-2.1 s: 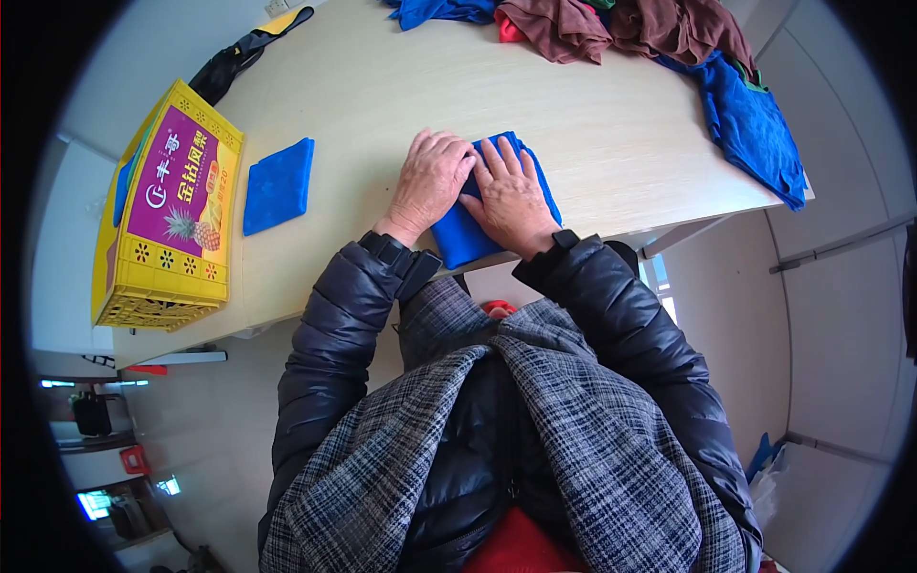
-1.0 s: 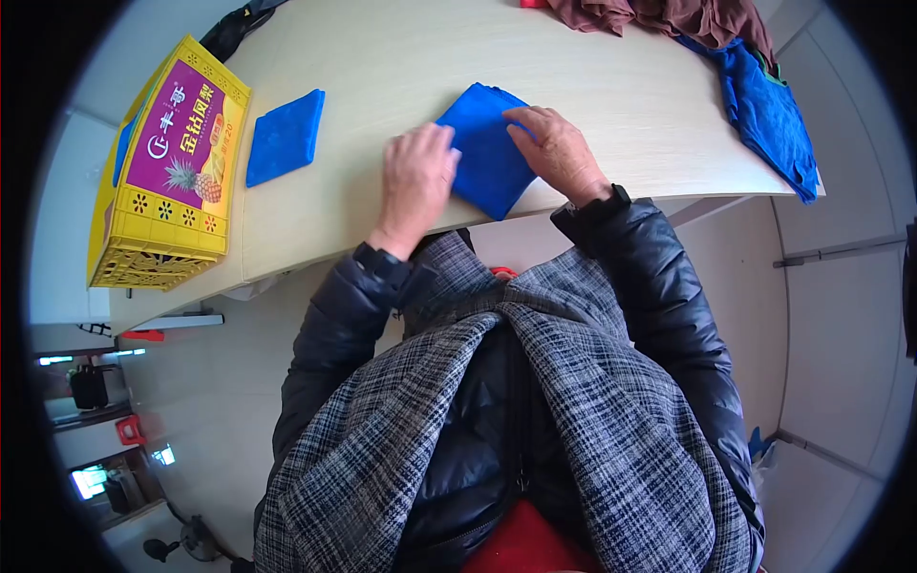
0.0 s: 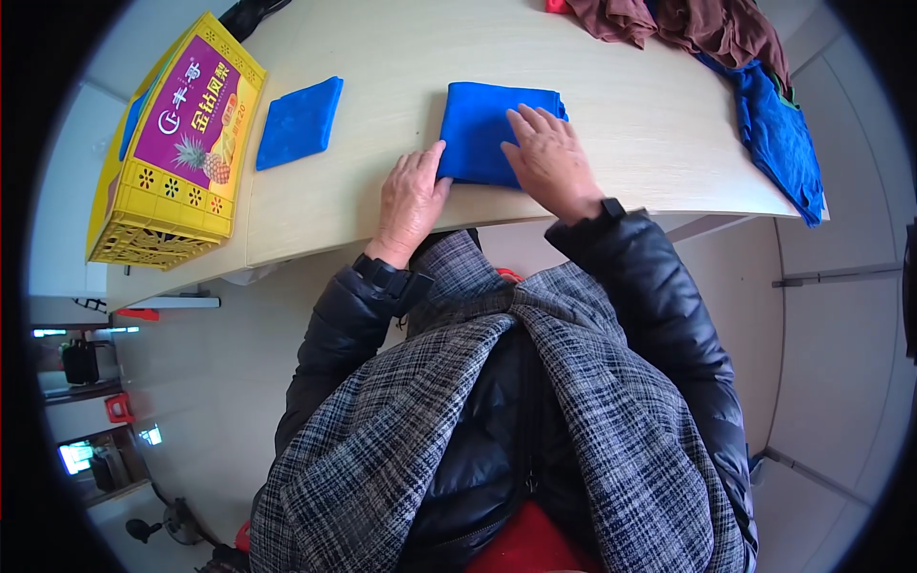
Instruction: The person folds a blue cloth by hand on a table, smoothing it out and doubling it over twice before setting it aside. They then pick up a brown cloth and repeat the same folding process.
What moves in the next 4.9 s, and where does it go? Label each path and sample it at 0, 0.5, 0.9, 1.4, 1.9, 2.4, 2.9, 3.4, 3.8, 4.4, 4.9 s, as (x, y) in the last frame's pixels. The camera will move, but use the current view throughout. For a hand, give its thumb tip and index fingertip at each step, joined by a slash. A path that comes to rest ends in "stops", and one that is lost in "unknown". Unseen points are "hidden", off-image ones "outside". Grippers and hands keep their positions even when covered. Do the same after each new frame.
blue cloth: (502, 136) (500, 132) (502, 130) (504, 128) (502, 129) (497, 132) (490, 146) (490, 149) (490, 153) (493, 145) (494, 145)
left hand: (446, 182)/(444, 141) (444, 172)/(444, 144) (445, 170)/(445, 143) (450, 169)/(449, 149) (452, 175)/(453, 154) (448, 174)/(445, 169) (444, 177)/(450, 159) (451, 100)/(440, 107) (454, 110)/(433, 106) (481, 159)/(474, 125) (492, 173)/(479, 126)
right hand: (507, 150)/(519, 113) (486, 144)/(506, 106) (491, 167)/(479, 128) (536, 158)/(519, 126) (557, 160)/(536, 125) (551, 147)/(533, 110) (485, 140)/(502, 103) (483, 141)/(500, 104) unknown

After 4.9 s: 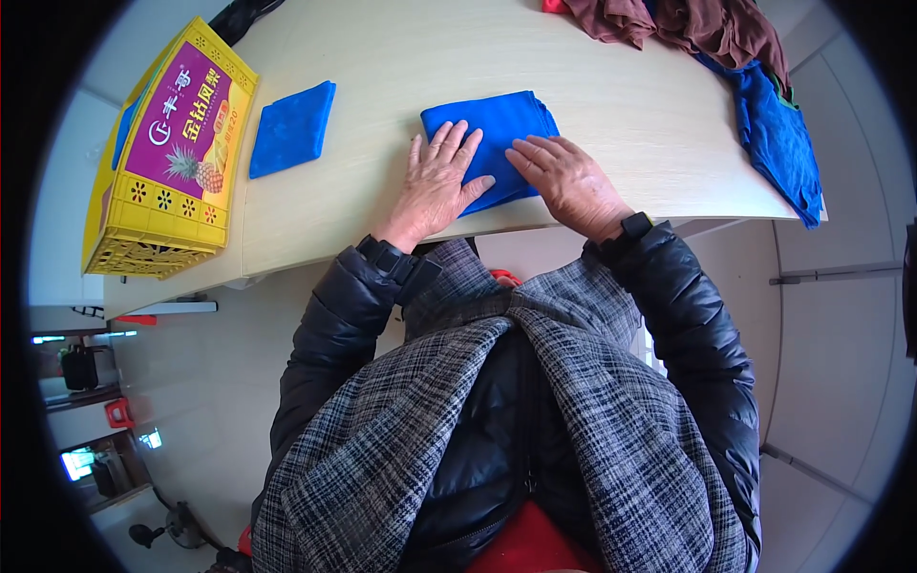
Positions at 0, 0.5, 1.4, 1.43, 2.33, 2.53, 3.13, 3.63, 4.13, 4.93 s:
blue cloth: (491, 152) (494, 150) (496, 151) (495, 150) (493, 150) (501, 150) (509, 150) stops
left hand: (489, 180)/(475, 132) (493, 186)/(477, 135) (485, 174)/(478, 133) (484, 174)/(476, 133) (455, 141)/(448, 108) (450, 139)/(445, 114) (513, 145)/(503, 111) (514, 140)/(498, 105) (523, 146)/(504, 107) (516, 158)/(499, 114)
right hand: (544, 179)/(515, 153) (578, 176)/(554, 142) (526, 125)/(549, 99) (524, 127)/(547, 99) (511, 170)/(514, 140) (510, 176)/(514, 152) (505, 151)/(519, 111) unknown

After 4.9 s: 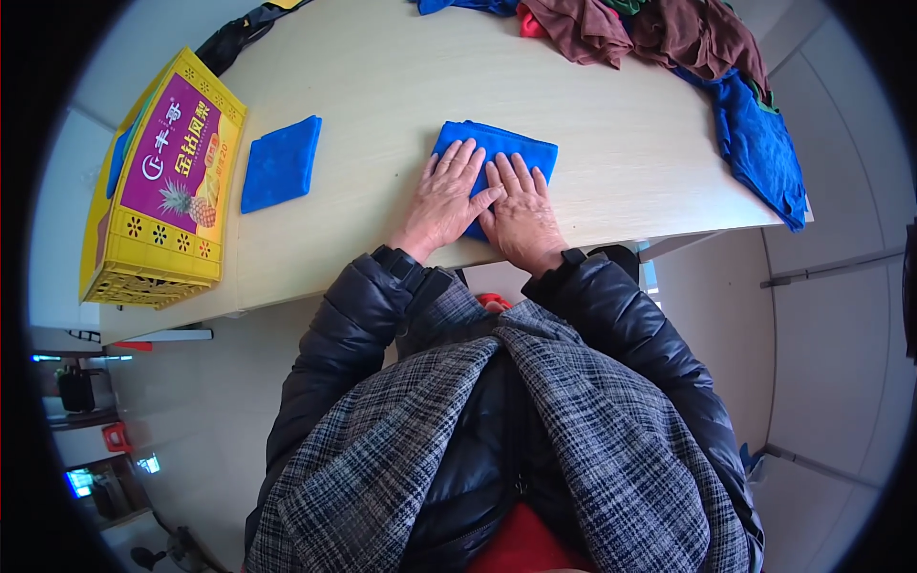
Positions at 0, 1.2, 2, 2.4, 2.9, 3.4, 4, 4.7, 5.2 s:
blue cloth: (491, 183) (492, 182) (409, 238) (320, 267) (267, 157) stops
brown cloth: (580, 29) (580, 29) (580, 29) (580, 29) (580, 29) (580, 29) (580, 29) (573, 23) (566, 9)
left hand: (496, 191)/(479, 148) (484, 177)/(472, 143) (396, 289)/(412, 276) (284, 273)/(291, 252) (240, 160)/(241, 154) (251, 162)/(256, 160) (304, 209)/(302, 203) (389, 239)/(390, 236) (392, 238)/(393, 235)
right hand: (481, 207)/(492, 164) (475, 203)/(486, 162) (438, 213)/(445, 170) (485, 209)/(485, 177) (513, 206)/(511, 177) (516, 206)/(516, 176) (566, 160)/(559, 154) (596, 36)/(592, 42) outside

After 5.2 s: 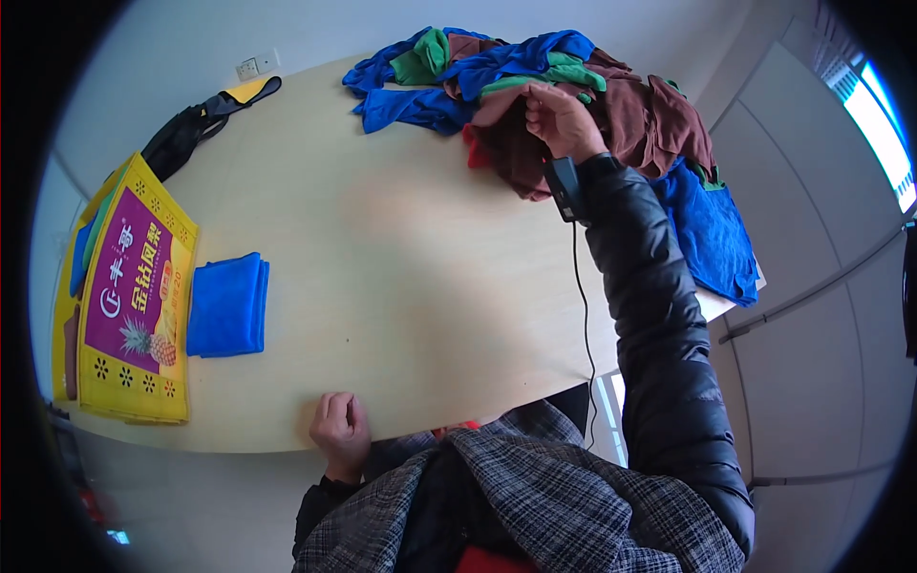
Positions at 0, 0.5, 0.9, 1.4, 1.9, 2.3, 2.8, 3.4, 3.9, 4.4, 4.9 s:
brown cloth: (513, 138) (407, 338) (386, 352) (403, 380) (450, 369) (518, 366) (561, 364) (484, 351) (462, 350) (461, 354) (437, 386)
left hand: (351, 399)/(351, 398) (395, 344)/(335, 318) (292, 341)/(287, 339) (411, 381)/(398, 385) (429, 338)/(425, 329) (434, 296)/(427, 283) (369, 252)/(372, 252) (330, 246)/(321, 252) (291, 328)/(282, 326) (292, 328)/(281, 326) (324, 325)/(314, 307)
right hand: (533, 86)/(525, 93) (388, 250)/(375, 273) (428, 357)/(426, 346) (421, 402)/(405, 375) (476, 384)/(453, 373) (558, 395)/(529, 363) (772, 321)/(776, 274) (745, 252)/(736, 234) (644, 256)/(636, 252) (644, 255)/(641, 250) (551, 298)/(541, 300)

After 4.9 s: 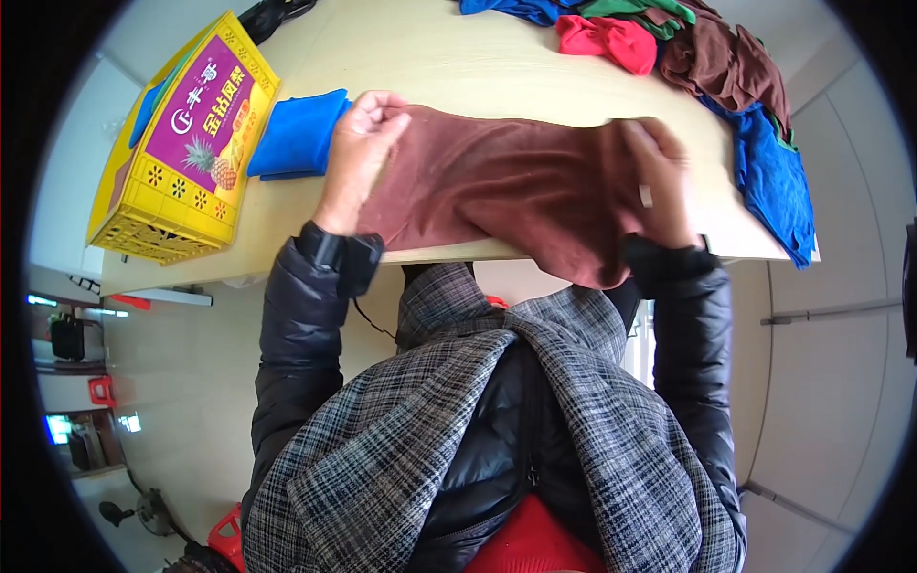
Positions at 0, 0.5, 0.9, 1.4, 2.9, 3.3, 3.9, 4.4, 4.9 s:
brown cloth: (509, 186) (508, 206) (490, 185) (467, 192) (645, 74) (521, 99) (552, 31) (535, 92) (565, 24)
left hand: (409, 122)/(403, 105) (516, 174)/(510, 147) (496, 169)/(500, 139) (523, 184)/(539, 154) outside outside outside outside outside
right hand: (627, 129)/(617, 132) (527, 168)/(527, 161) (515, 178)/(515, 156) (543, 186)/(540, 172) (805, 141)/(806, 130) (729, 98)/(727, 84) (734, 38)/(722, 20) (747, 27)/(733, 14) (728, 20)/(722, 11)

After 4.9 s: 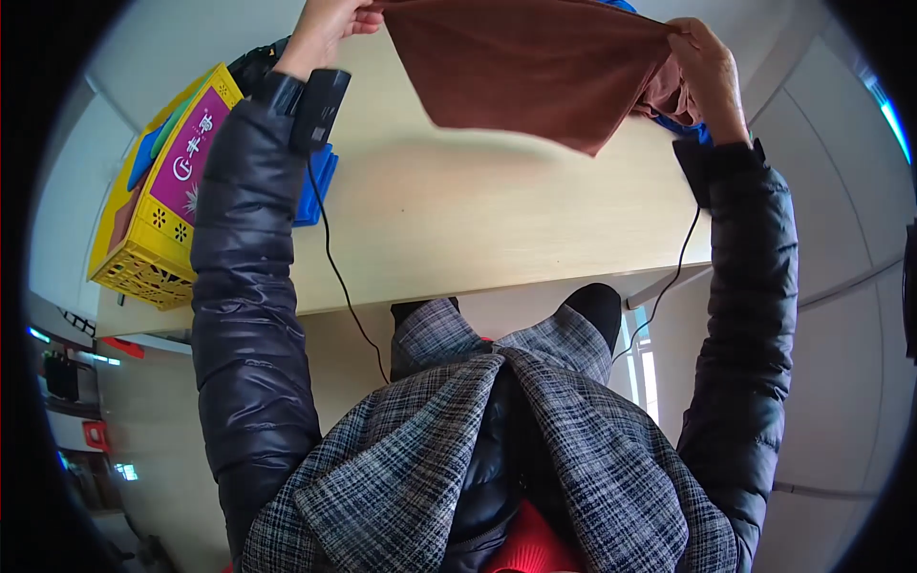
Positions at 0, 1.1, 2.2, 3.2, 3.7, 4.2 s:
brown cloth: (523, 69) (462, 202) (459, 240) (450, 218) (451, 225) (453, 228)
left hand: outside (438, 286)/(440, 267) (387, 325)/(387, 318) (364, 231)/(350, 218) (364, 245)/(347, 224) (366, 249)/(352, 223)
right hand: (668, 39)/(662, 31) (453, 293)/(450, 282) (593, 272)/(585, 265) (543, 197)/(548, 199) (555, 204)/(559, 206) (551, 218)/(555, 217)

